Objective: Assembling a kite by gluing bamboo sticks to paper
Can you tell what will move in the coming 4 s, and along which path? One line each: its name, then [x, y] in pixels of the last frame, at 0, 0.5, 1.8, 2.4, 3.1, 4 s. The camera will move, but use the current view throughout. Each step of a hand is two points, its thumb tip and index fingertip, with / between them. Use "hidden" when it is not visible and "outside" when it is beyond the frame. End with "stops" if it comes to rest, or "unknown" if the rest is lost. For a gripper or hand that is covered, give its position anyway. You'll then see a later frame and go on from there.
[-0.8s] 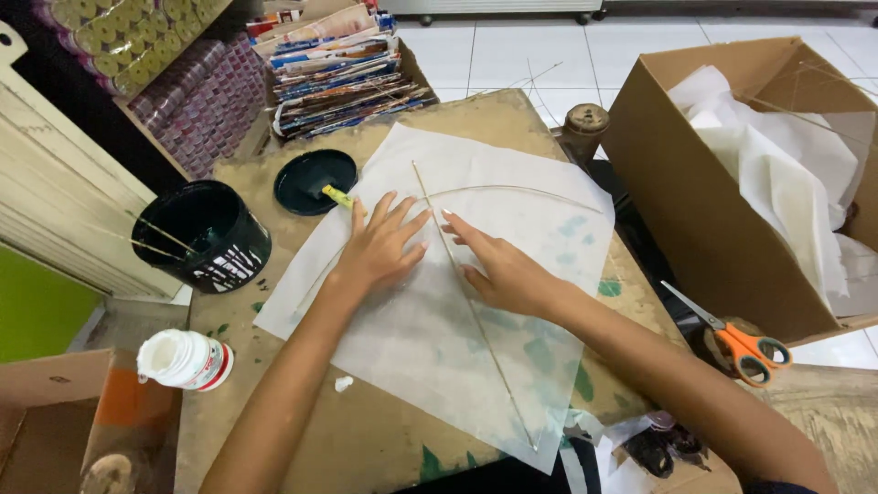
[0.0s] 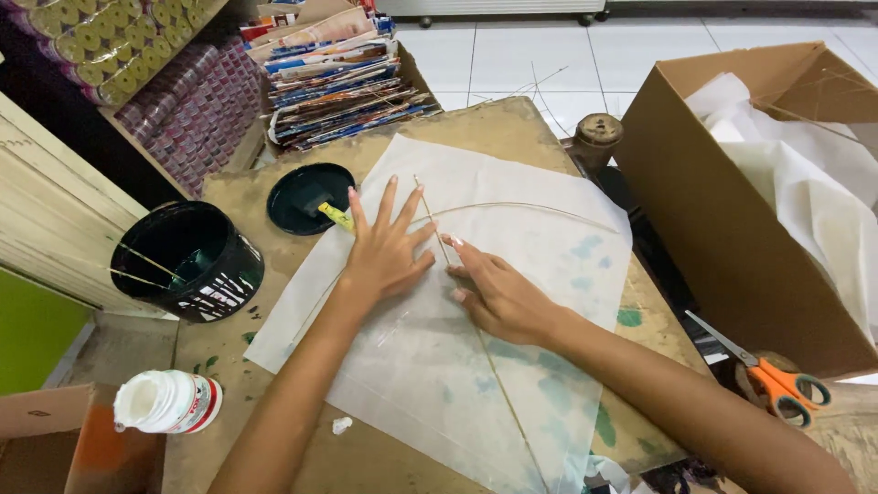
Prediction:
bamboo kite frame: [457, 285] [459, 290] [457, 280] [459, 284] [459, 283] [480, 345]
left hand: [433, 253]/[434, 229] [418, 231]/[425, 205] [435, 207]/[423, 192] [426, 179]/[420, 177] [433, 182]/[420, 177] [465, 271]/[460, 234]
right hand: [457, 296]/[450, 239] [464, 274]/[462, 206] [451, 209]/[451, 156] [450, 209]/[450, 159] [451, 207]/[452, 154] [558, 254]/[592, 179]

